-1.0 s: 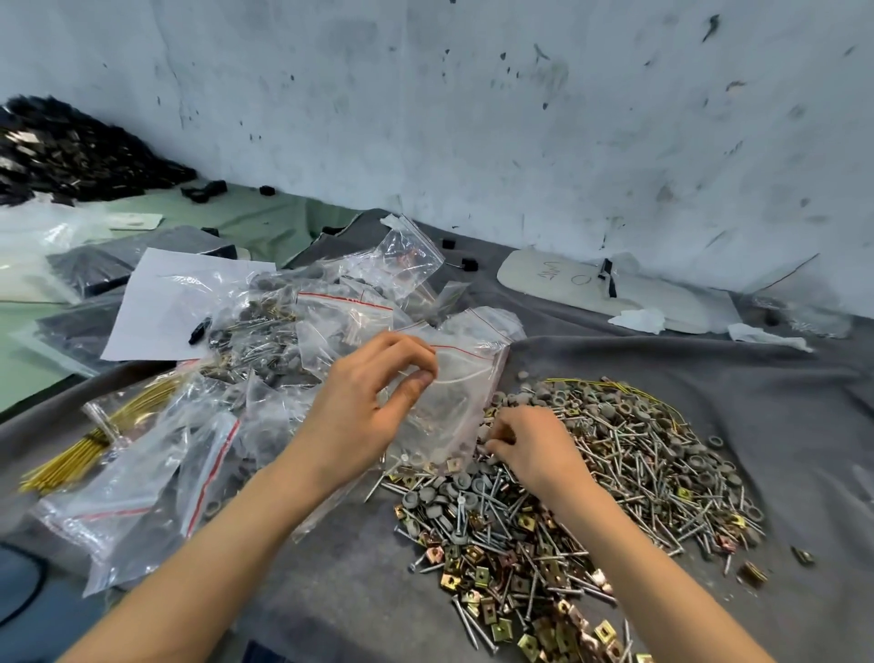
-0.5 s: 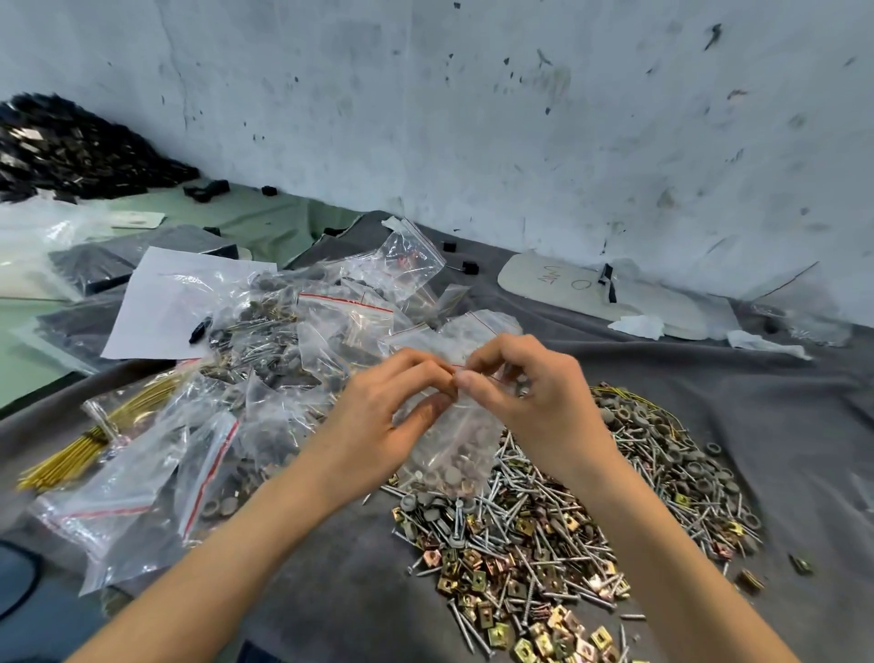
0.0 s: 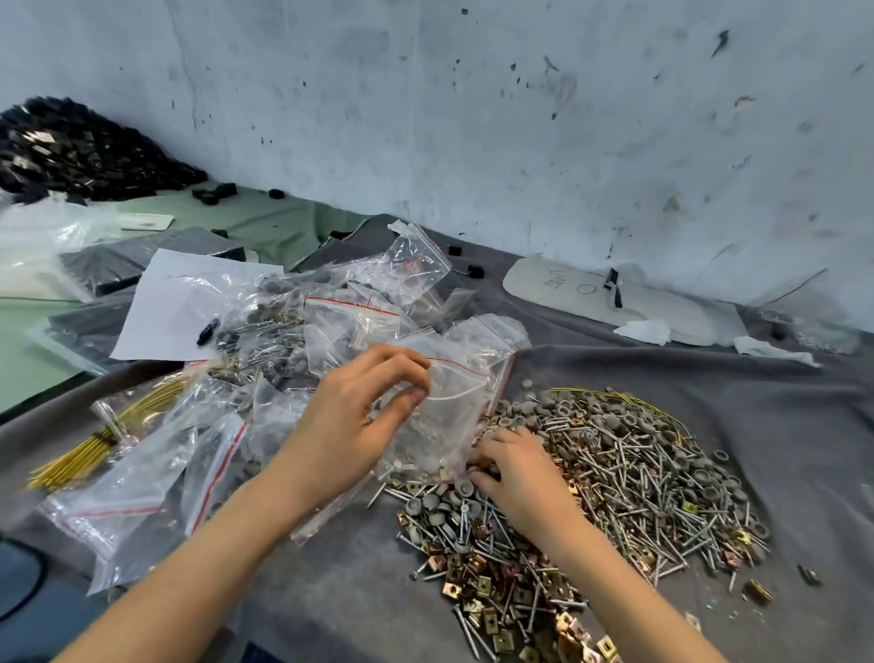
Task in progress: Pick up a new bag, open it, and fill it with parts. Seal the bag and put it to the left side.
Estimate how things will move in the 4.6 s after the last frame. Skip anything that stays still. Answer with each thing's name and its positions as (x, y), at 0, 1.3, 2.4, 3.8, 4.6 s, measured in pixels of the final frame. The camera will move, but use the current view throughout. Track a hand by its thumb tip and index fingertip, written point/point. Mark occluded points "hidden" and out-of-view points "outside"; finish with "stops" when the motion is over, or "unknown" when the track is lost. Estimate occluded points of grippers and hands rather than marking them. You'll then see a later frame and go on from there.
clear zip bag with red seal strip: (438, 413) (439, 428) (448, 433) (432, 467) (438, 451)
left hand: (422, 390)/(427, 391) (429, 404)/(434, 406) (438, 411)/(445, 411) (450, 439)/(462, 375) (420, 397)/(427, 351)
right hand: (466, 468)/(465, 456) (489, 387)/(498, 385) (454, 387)/(463, 376) (432, 440)/(437, 433) (475, 416)/(518, 441)

